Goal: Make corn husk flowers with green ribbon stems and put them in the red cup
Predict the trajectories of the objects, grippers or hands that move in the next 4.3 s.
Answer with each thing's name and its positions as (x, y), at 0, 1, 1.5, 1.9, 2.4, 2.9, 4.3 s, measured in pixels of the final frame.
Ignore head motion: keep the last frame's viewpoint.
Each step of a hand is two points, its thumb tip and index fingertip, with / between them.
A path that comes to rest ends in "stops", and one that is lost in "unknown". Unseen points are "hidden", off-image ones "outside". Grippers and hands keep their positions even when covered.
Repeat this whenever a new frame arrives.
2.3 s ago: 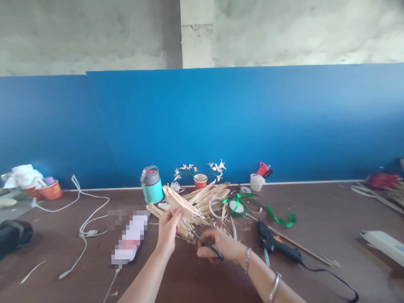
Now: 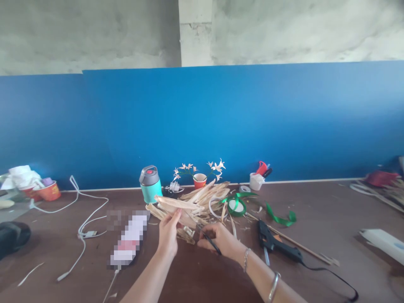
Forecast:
left hand: (182, 210)/(182, 213) (183, 211)/(184, 213) (190, 215)/(190, 216) (190, 215)/(189, 217) (178, 209)/(177, 214) (185, 212)/(185, 216) (185, 212)/(185, 214)

